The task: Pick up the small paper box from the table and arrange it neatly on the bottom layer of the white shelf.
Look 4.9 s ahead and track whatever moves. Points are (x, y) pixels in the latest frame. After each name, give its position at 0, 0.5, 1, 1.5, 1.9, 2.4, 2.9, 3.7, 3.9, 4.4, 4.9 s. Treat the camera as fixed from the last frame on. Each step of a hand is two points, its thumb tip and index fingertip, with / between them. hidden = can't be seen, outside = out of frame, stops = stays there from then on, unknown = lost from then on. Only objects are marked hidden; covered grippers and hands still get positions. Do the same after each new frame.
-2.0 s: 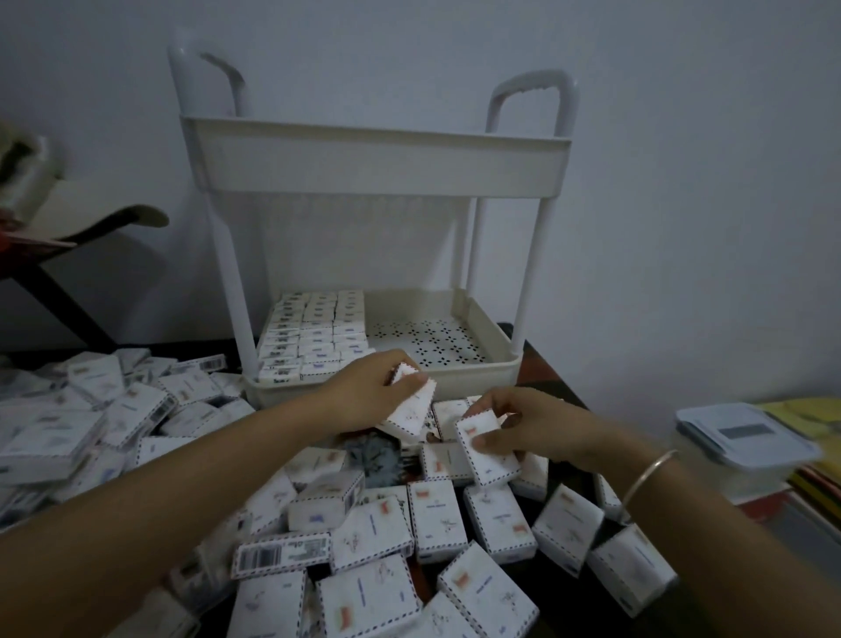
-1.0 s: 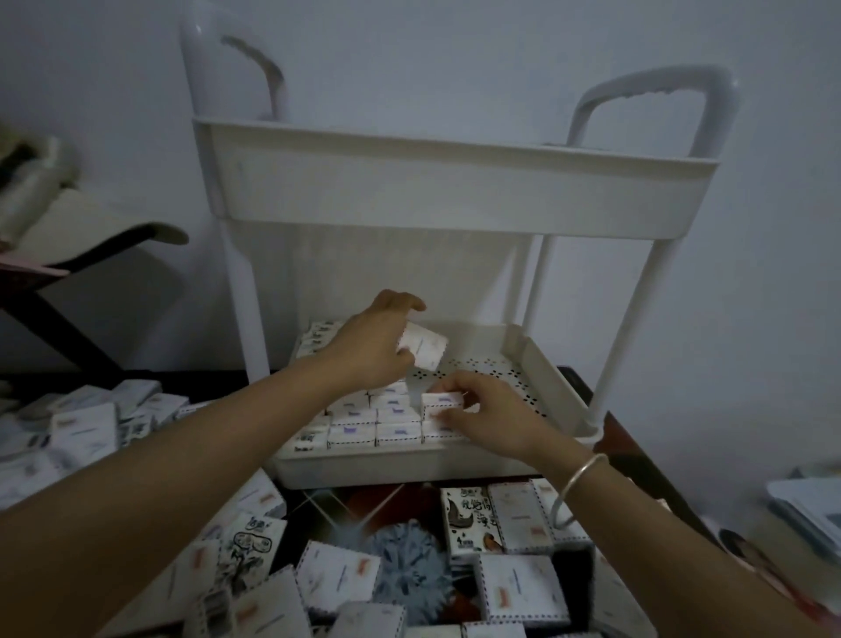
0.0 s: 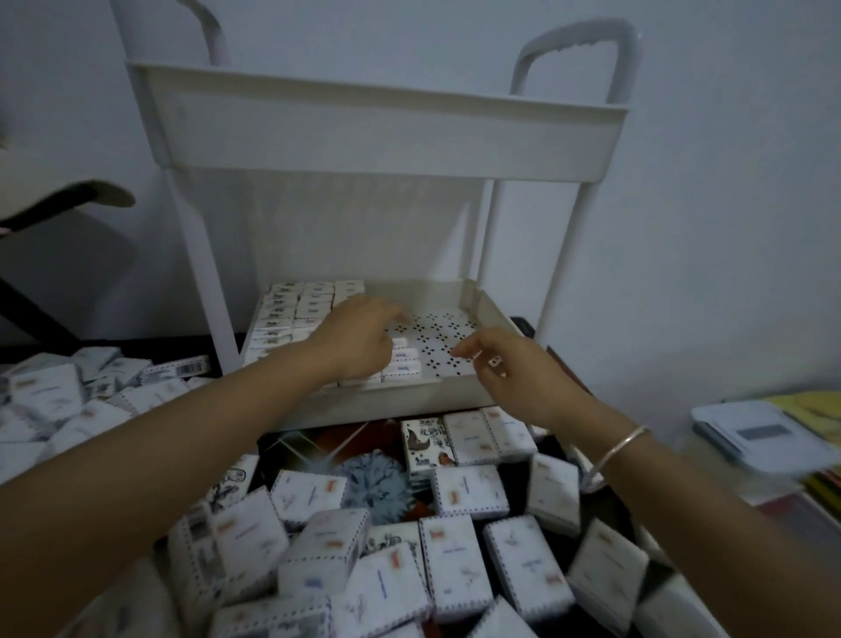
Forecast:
small white paper box: (453, 563) (453, 563) (450, 545) (444, 470) (410, 374) (380, 292) (383, 325) hidden hidden hidden (384, 333)
small white paper box: (528, 564) (528, 564) (530, 504) (534, 465) (503, 415) (469, 367) (444, 299) (386, 329) (387, 331) (384, 327) (382, 323)
small white paper box: (323, 550) (323, 550) (323, 550) (323, 550) (323, 550) (323, 550) (323, 550) (323, 550) (323, 550) (323, 550) (336, 528)
left hand: (379, 335)/(410, 316) (456, 552)/(447, 489) (460, 564)/(447, 495) (457, 487)/(455, 446) (412, 379)/(412, 353) (373, 297)/(386, 269) (375, 327)/(386, 314) (361, 325)/(386, 335) (361, 332)/(382, 344) (340, 528)/(355, 498) (353, 527)/(354, 487)
right hand: (481, 359)/(452, 351) (521, 596)/(485, 485) (509, 559)/(503, 453) (506, 460)/(524, 443) (502, 395)/(491, 396) (469, 357)/(458, 328) (408, 301)/(437, 282) (380, 307)/(376, 317) (394, 315)/(377, 323) (402, 339)/(386, 323) (385, 615)/(372, 525)

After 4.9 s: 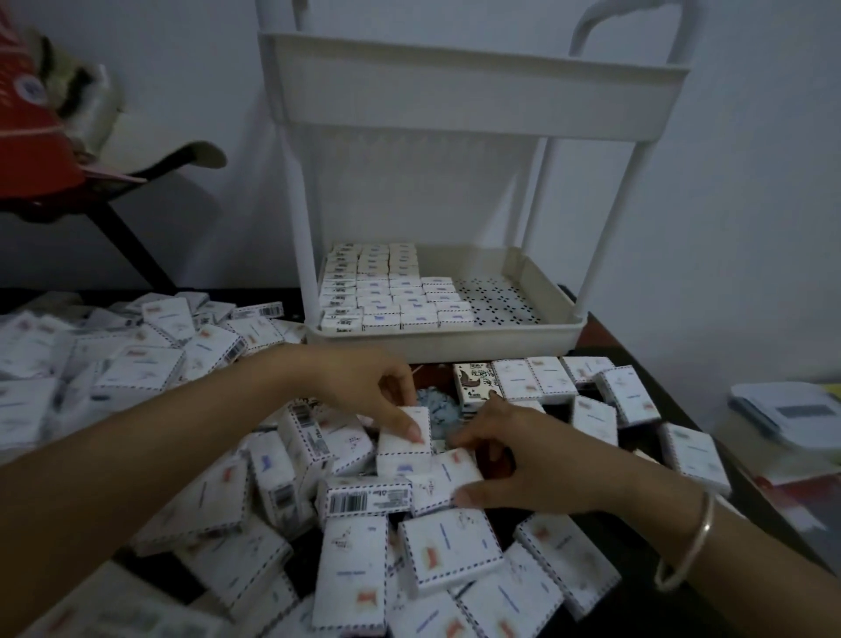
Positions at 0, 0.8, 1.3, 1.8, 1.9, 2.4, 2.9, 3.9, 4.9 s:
small white paper box: (403, 441) (436, 346) (462, 280) (441, 240) (448, 238) (426, 276) (429, 276) stops
small white paper box: (443, 479) (487, 395) (480, 305) (479, 250) (482, 251) (449, 251) (438, 276) (433, 270) (433, 270)
small white paper box: (517, 423) (517, 423) (517, 423) (517, 423) (517, 423) (517, 423) (517, 423) (521, 437) (456, 296)
small white paper box: (594, 421) (594, 421) (594, 421) hidden hidden hidden hidden (590, 428) (540, 262)
left hand: (422, 434)/(419, 409) (451, 333)/(451, 320) (478, 256)/(481, 278) (446, 222)/(435, 229) (449, 233)/(447, 228) (427, 271)/(436, 270) (431, 282)/(445, 287) (537, 448)/(529, 401) (457, 296)/(462, 285)
right hand: (452, 497)/(436, 437) (497, 387)/(489, 367) (495, 299)/(482, 273) (483, 245)/(491, 222) (487, 247)/(491, 227) (451, 249)/(439, 235) (442, 268)/(426, 262) (578, 414)/(569, 386) (521, 241)/(532, 252)

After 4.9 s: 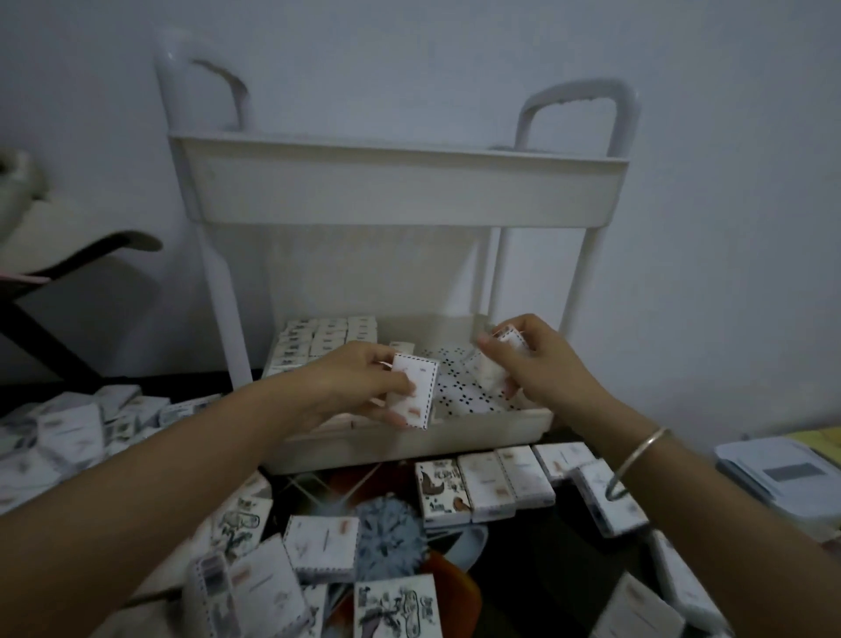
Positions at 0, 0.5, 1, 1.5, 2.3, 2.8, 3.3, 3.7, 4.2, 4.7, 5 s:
small white paper box: (413, 389) (372, 335) (366, 307) (393, 310) (397, 341) (392, 336) stops
small white paper box: (501, 355) (437, 329) (413, 334) (425, 345) (421, 335) (392, 331) stops
small white paper box: (486, 484) (486, 484) (486, 484) (486, 484) (486, 484) (486, 484) (486, 484) (489, 483) (493, 482) (454, 390) (391, 316)
small white paper box: (524, 476) (524, 476) (524, 476) (524, 476) (524, 476) (524, 476) (524, 476) (524, 476) (524, 476) (523, 451) (480, 368)
left hand: (413, 390)/(420, 374) (362, 328)/(367, 323) (363, 303)/(345, 290) (398, 309)/(393, 291) (382, 335)/(395, 335) (368, 328)/(378, 323) (422, 369)/(440, 376) (502, 484)/(497, 448) (499, 503)/(501, 435) (454, 384)/(442, 369) (391, 306)/(375, 294)
right hand: (479, 330)/(494, 337) (433, 330)/(429, 330) (402, 341)/(403, 346) (408, 331)/(409, 334) (420, 322)/(425, 312) (406, 333)/(386, 332) (418, 325)/(417, 312) (513, 390)/(487, 377) (524, 474)/(508, 432) (516, 462)/(516, 411) (472, 368)/(482, 350)

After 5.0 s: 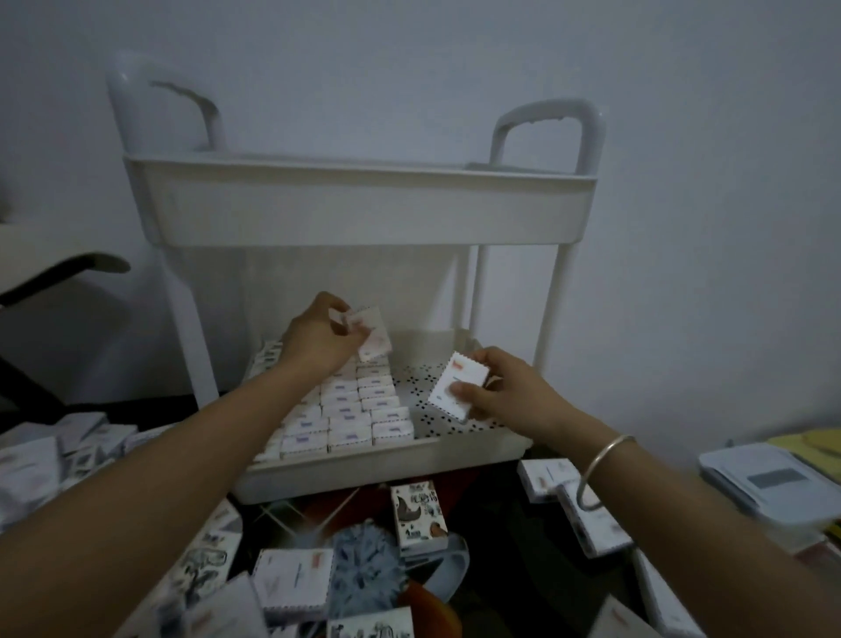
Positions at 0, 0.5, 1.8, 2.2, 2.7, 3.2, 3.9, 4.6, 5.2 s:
small white paper box: (368, 334) (366, 314) (368, 341) (368, 344) hidden hidden hidden hidden hidden
small white paper box: (459, 385) (417, 340) (384, 330) (378, 336) (376, 339) hidden hidden hidden hidden
small white paper box: (622, 621) (622, 621) (622, 621) (622, 621) (622, 621) (622, 621) outside (482, 530) (433, 400)
small white paper box: outside outside outside outside outside outside outside (581, 620) (487, 413)
left hand: (368, 324)/(352, 311) (366, 320)/(366, 311) (353, 342)/(376, 337) (352, 338)/(377, 332) (352, 341)/(372, 336) (482, 483)/(502, 490) outside/(624, 572) (485, 526)/(503, 492) (435, 402)/(440, 377)
right hand: (450, 386)/(461, 367) (416, 334)/(423, 318) (389, 337)/(381, 316) (388, 341)/(375, 329) (396, 370)/(388, 325) (509, 427)/(482, 418) (690, 624)/(714, 611) (558, 603)/(567, 552) (488, 408)/(492, 380)

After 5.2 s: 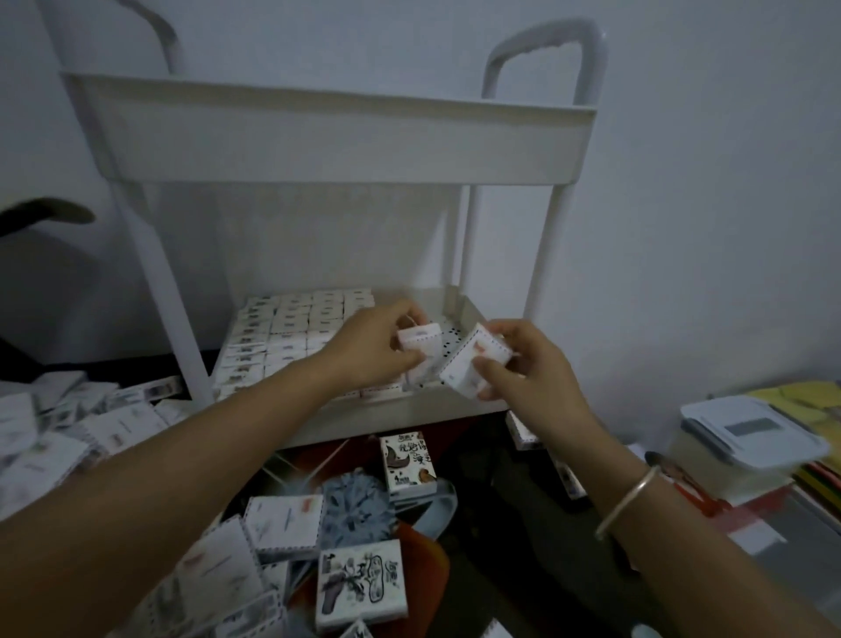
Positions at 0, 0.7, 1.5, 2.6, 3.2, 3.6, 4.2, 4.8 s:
small white paper box: (420, 351) (417, 379) hidden (422, 377) stops
small white paper box: (474, 362) (428, 343) hidden (418, 363) stops
small white paper box: (523, 430) (523, 430) (523, 430) (509, 451) (425, 337) (404, 323) (407, 352) hidden
small white paper box: (569, 476) (569, 476) (569, 476) (566, 446) (528, 397) (471, 346) (456, 308) (403, 332)
left hand: (423, 354)/(428, 329) (419, 380)/(431, 360) (437, 412)/(450, 418) (515, 459)/(498, 443) (421, 336)/(412, 285) (398, 315)/(411, 289) (403, 353)/(423, 334) (364, 346)/(393, 340)
right hand: (476, 358)/(480, 330) (426, 337)/(417, 326) (465, 342)/(440, 322) (551, 460)/(573, 435) (525, 399)/(542, 364) (474, 344)/(478, 325) (462, 307)/(462, 286) (396, 332)/(393, 317)

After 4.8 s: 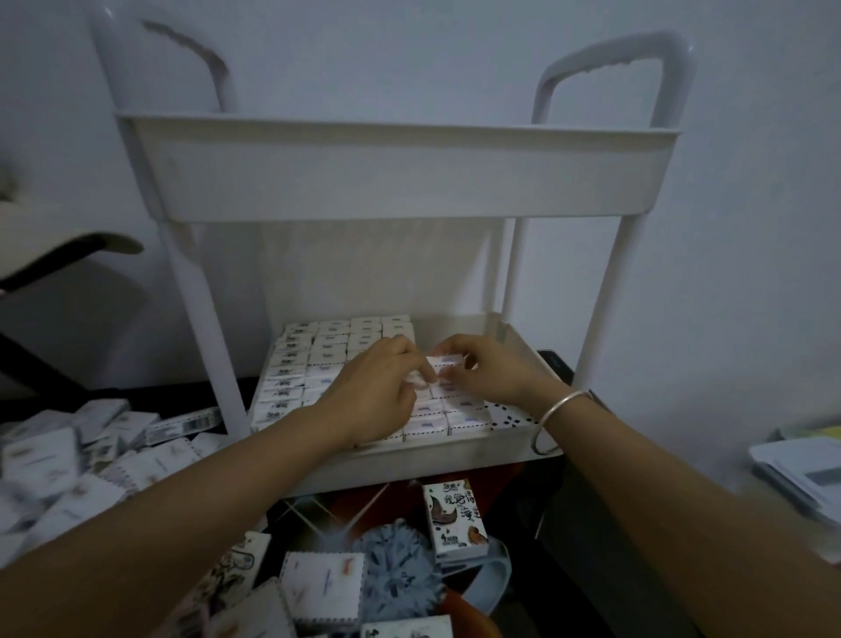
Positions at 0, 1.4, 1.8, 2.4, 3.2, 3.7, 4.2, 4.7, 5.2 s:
small white paper box: hidden outside outside (442, 328) (434, 372) stops
small white paper box: hidden outside (675, 637) (528, 442) (457, 325) (433, 358) (434, 369) (434, 387) (434, 387)
small white paper box: (323, 587) (323, 587) (323, 587) (323, 587) (323, 587) (323, 587) (323, 587) (346, 574) (385, 517)
left hand: (406, 382)/(436, 376) outside outside (439, 327)/(451, 296) (426, 372)/(437, 365) (403, 386)/(420, 388) (355, 534)/(376, 514) (359, 577)/(368, 533) (410, 505)/(417, 464)
right hand: (438, 366)/(434, 348) (690, 633)/(703, 585) (650, 601)/(663, 565) (523, 428)/(517, 394) (458, 319)/(453, 298) (445, 349)/(425, 353) (434, 358)/(429, 323) outside outside

